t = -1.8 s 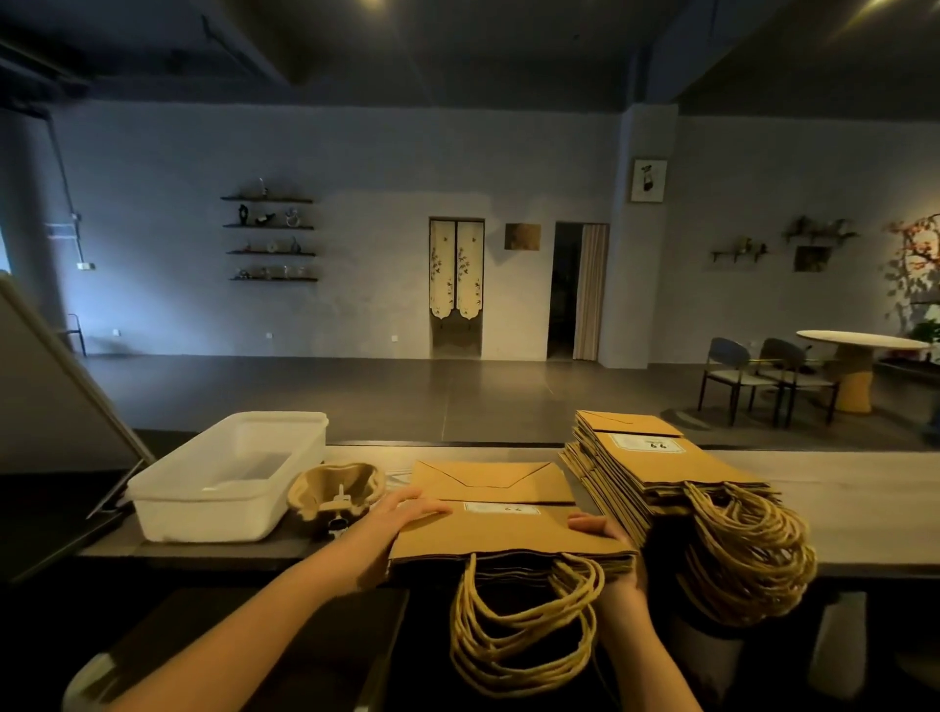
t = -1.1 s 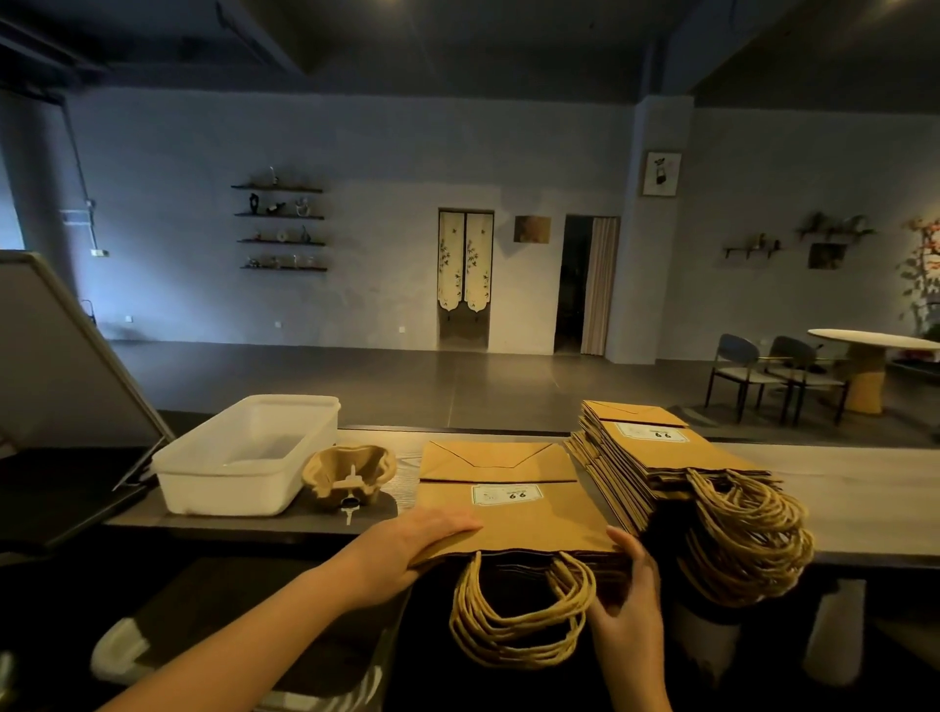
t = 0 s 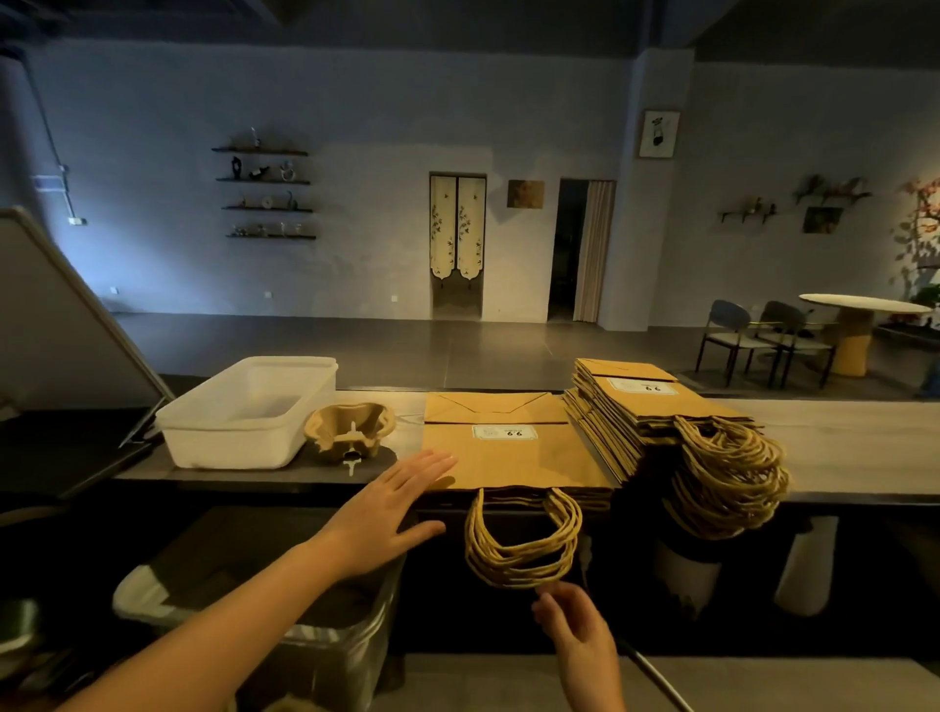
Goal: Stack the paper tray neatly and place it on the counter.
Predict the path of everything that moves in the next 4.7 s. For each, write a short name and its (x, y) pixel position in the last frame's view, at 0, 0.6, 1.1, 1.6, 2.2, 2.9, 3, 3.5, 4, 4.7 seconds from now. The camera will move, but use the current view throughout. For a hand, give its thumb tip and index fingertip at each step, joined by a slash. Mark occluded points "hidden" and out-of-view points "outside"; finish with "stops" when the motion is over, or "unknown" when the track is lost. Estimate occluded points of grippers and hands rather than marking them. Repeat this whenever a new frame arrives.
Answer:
brown pulp cup tray: hidden outside outside outside outside outside outside (379, 675) (301, 704) outside
left hand: (448, 526)/(461, 455) (329, 634)/(339, 557) outside/(265, 705) outside outside outside outside outside outside outside
right hand: (537, 595)/(532, 594) (378, 704)/(377, 702) outside outside outside (332, 709)/(344, 678) (337, 704)/(349, 685) (419, 651)/(421, 640) outside outside

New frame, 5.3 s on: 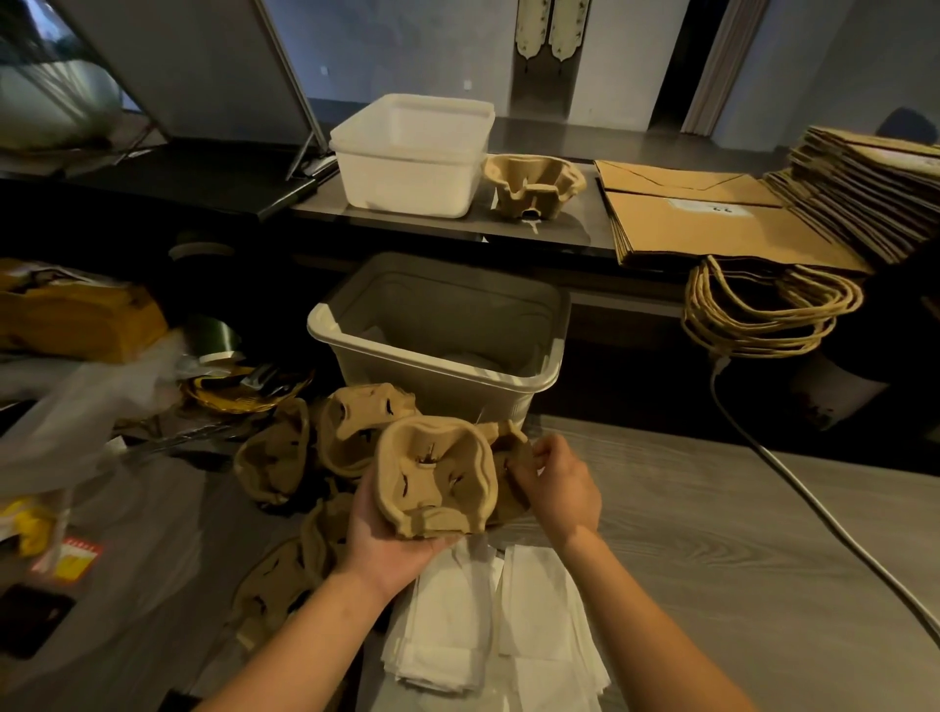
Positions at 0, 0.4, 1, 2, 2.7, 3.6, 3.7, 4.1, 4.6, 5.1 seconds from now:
brown pulp cup tray: (436, 487) (435, 494) (443, 524) (454, 510) (450, 516) (467, 512) (467, 512) (454, 497) (441, 504) (456, 510)
brown pulp cup tray: (504, 458) (511, 442) (448, 496) (457, 497) (453, 505) hidden hidden hidden hidden hidden
brown pulp cup tray: hidden hidden (518, 522) (501, 452) (551, 463) (477, 483) (474, 486) (456, 481) (443, 489) (459, 495)
brown pulp cup tray: hidden hidden hidden hidden hidden hidden hidden (520, 487) (526, 480) (569, 426)
left hand: (396, 462)/(438, 445) (388, 478)/(439, 451) (465, 469)/(494, 473) (429, 504)/(472, 494) (433, 506)/(476, 501) (438, 464)/(485, 485) (438, 465)/(484, 483) (441, 456)/(475, 476) (422, 459)/(457, 478) (439, 470)/(478, 481)
right hand: (515, 453)/(530, 451) (527, 442)/(532, 424) (449, 428)/(428, 443) (514, 463)/(523, 462) (571, 446)/(579, 421) (497, 447)/(500, 421) (491, 450)/(494, 423) (526, 441)/(524, 444) (537, 463)/(537, 464) (583, 375)/(585, 353)

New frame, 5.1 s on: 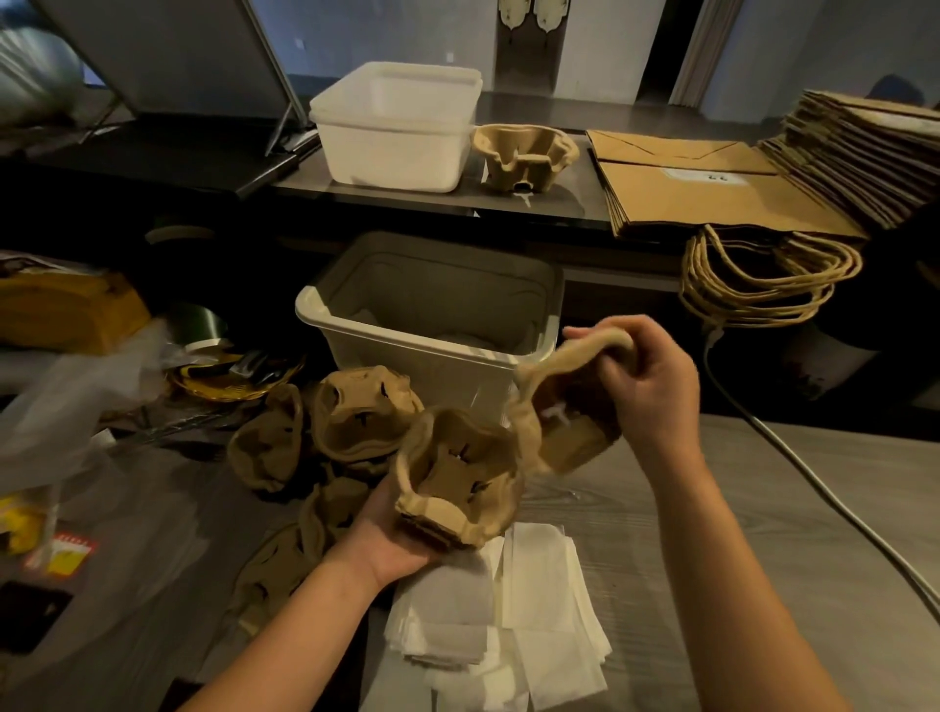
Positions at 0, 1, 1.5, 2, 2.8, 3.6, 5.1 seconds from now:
brown pulp cup tray: (457, 489) (451, 502) (454, 499) (468, 493) (476, 489) (449, 454) (392, 420)
brown pulp cup tray: (570, 401) (464, 472) (467, 464) (469, 478) hidden hidden hidden
brown pulp cup tray: (366, 410) (349, 419) (364, 422) (442, 369) (493, 448) (454, 425) (398, 392)
brown pulp cup tray: (335, 514) (335, 514) (335, 514) (335, 514) (335, 514) (335, 514) (401, 523)
left hand: (438, 450)/(477, 460) (425, 445)/(465, 456) (429, 458)/(459, 470) (436, 449)/(483, 472) (443, 441)/(486, 466) (408, 424)/(466, 444) (352, 388)/(416, 411)
right hand: (581, 350)/(584, 327) (336, 424)/(318, 362) (374, 438)/(357, 402) (420, 346)/(420, 279) (508, 406)/(503, 379) (540, 370)/(523, 368) (419, 470)/(417, 468)

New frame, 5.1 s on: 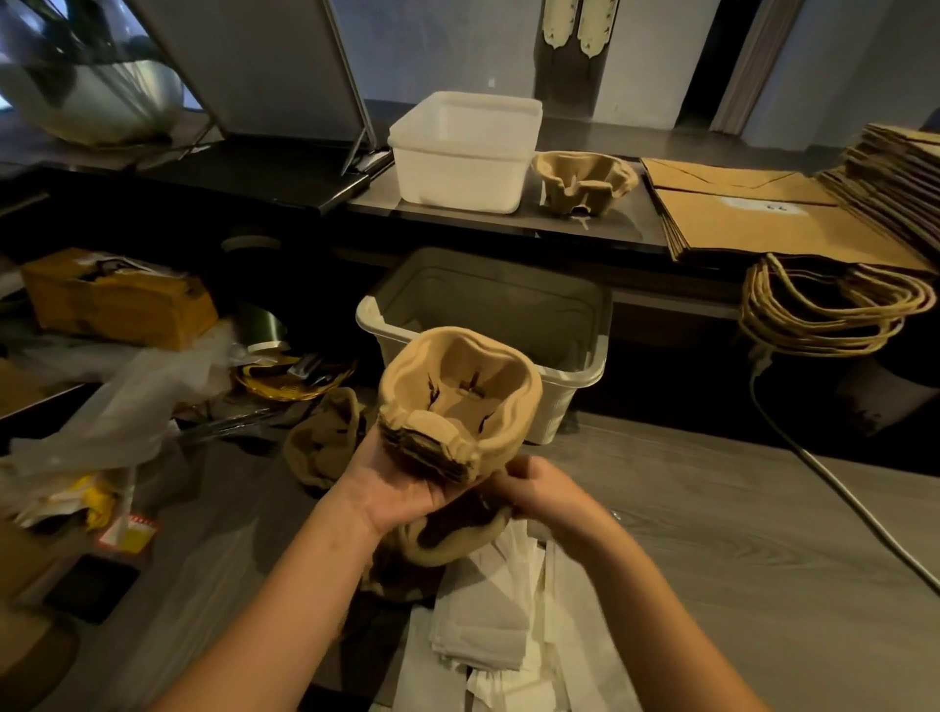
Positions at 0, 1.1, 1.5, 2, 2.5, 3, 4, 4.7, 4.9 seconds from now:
brown pulp cup tray: (455, 426) (486, 520) (468, 512) (399, 499) (390, 511) (399, 506) (407, 481) (349, 483) (357, 484)
brown pulp cup tray: (455, 526) (518, 477) (482, 479) (402, 476) (393, 487) (402, 481) hidden hidden hidden
brown pulp cup tray: (414, 429) (414, 429) (414, 429) (425, 408) (448, 426) (492, 424) (411, 444) (352, 456) (361, 457)
left hand: (419, 393)/(479, 419) (468, 453)/(509, 501) (477, 461)/(496, 505) (374, 464)/(427, 490) (355, 476)/(414, 494) (363, 470)/(425, 483) (389, 447)/(413, 474) (337, 453)/(380, 457) (322, 458)/(371, 459)
right hand: (472, 477)/(470, 474) (485, 400)/(458, 387) (460, 411)/(435, 391) (456, 485)/(440, 446) (444, 472)/(447, 449) (518, 384)/(511, 388) (334, 492)/(325, 416) (439, 440)/(463, 424) (431, 438)/(450, 422)

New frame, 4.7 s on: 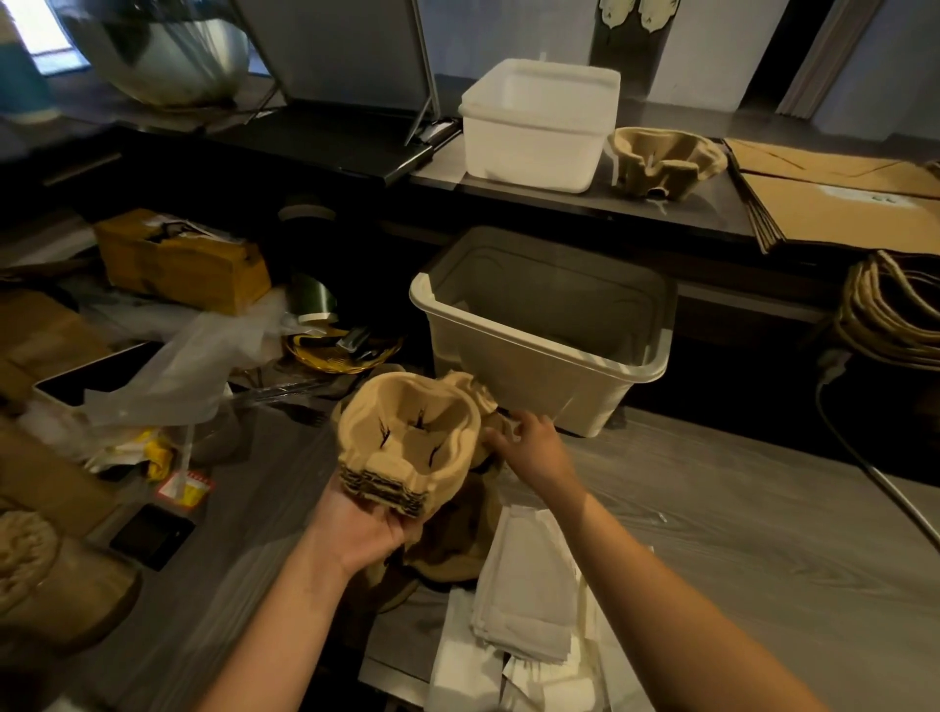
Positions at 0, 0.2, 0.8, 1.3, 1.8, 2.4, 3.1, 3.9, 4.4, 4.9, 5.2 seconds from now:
brown pulp cup tray: (404, 462) (406, 463) (406, 471) (413, 475) (452, 498) (446, 497) (465, 478) (476, 480) (478, 474) (467, 473) (452, 470)
brown pulp cup tray: (470, 404) (471, 403) (502, 406) (517, 398) (451, 454) (446, 446) (473, 451) (484, 453) (486, 448) hidden hidden
brown pulp cup tray: hidden hidden hidden hidden (511, 470) (636, 485) (613, 502) (635, 496) (595, 417) (490, 426) (464, 429)
left hand: (396, 431)/(433, 439) (373, 434)/(422, 439) (373, 442)/(424, 447) (381, 444)/(433, 453) (431, 443)/(479, 475) (425, 445)/(466, 480) (428, 440)/(478, 466) (452, 442)/(496, 468) (452, 438)/(499, 461) (430, 431)/(482, 444) (420, 432)/(470, 444)
right hand: (485, 426)/(509, 411) (477, 423)/(495, 408) (529, 397)/(527, 385) (553, 381)/(546, 368) (448, 393)/(411, 394) (414, 465)/(391, 471) (587, 493)/(600, 466) (579, 496)/(599, 462) (605, 417)/(611, 407) (547, 400)/(544, 400) (516, 398)/(521, 393)

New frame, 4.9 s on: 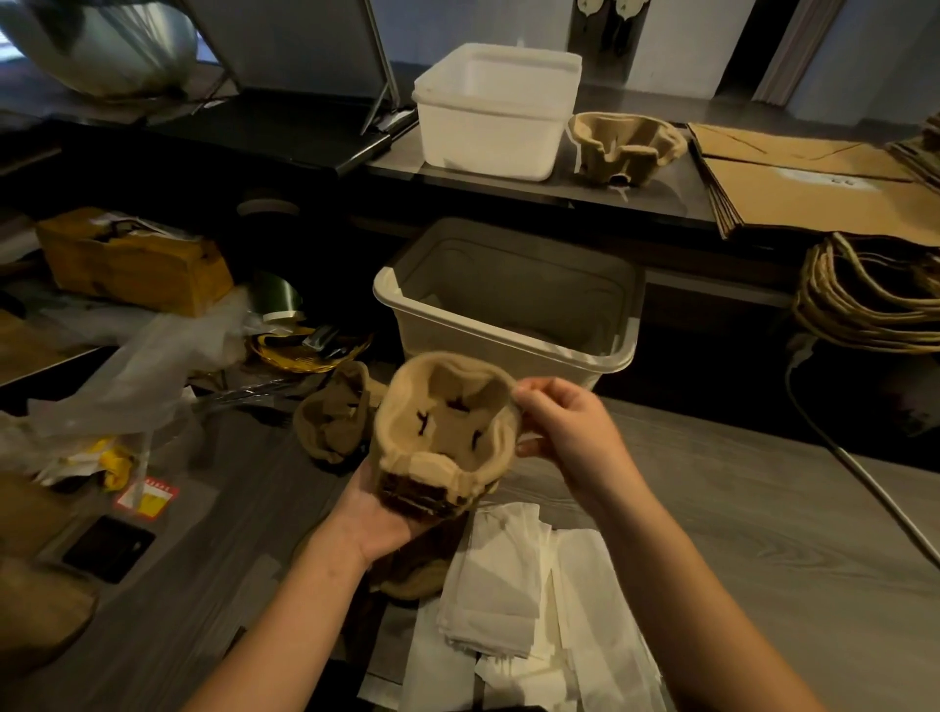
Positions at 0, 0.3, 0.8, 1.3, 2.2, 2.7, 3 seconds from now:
brown pulp cup tray: (435, 470) (419, 467) (380, 452) (389, 457) (393, 458) (388, 450) (387, 452)
brown pulp cup tray: (446, 423) (424, 426) (385, 416) (393, 421) hidden hidden hidden
brown pulp cup tray: hidden (484, 467) (474, 439) (494, 390) (399, 421) (395, 413) (394, 415)
left hand: (396, 429)/(449, 440) (386, 430)/(437, 440) (367, 422)/(407, 428) (357, 434)/(404, 437) (359, 426)/(409, 436) (359, 420)/(408, 424) (359, 421)/(408, 428)
right hand: (509, 393)/(505, 394) (480, 392)/(486, 387) (467, 478)/(468, 448) (526, 399)/(510, 385) (484, 410)/(460, 367) (430, 473)/(446, 453) (440, 474)/(451, 478)

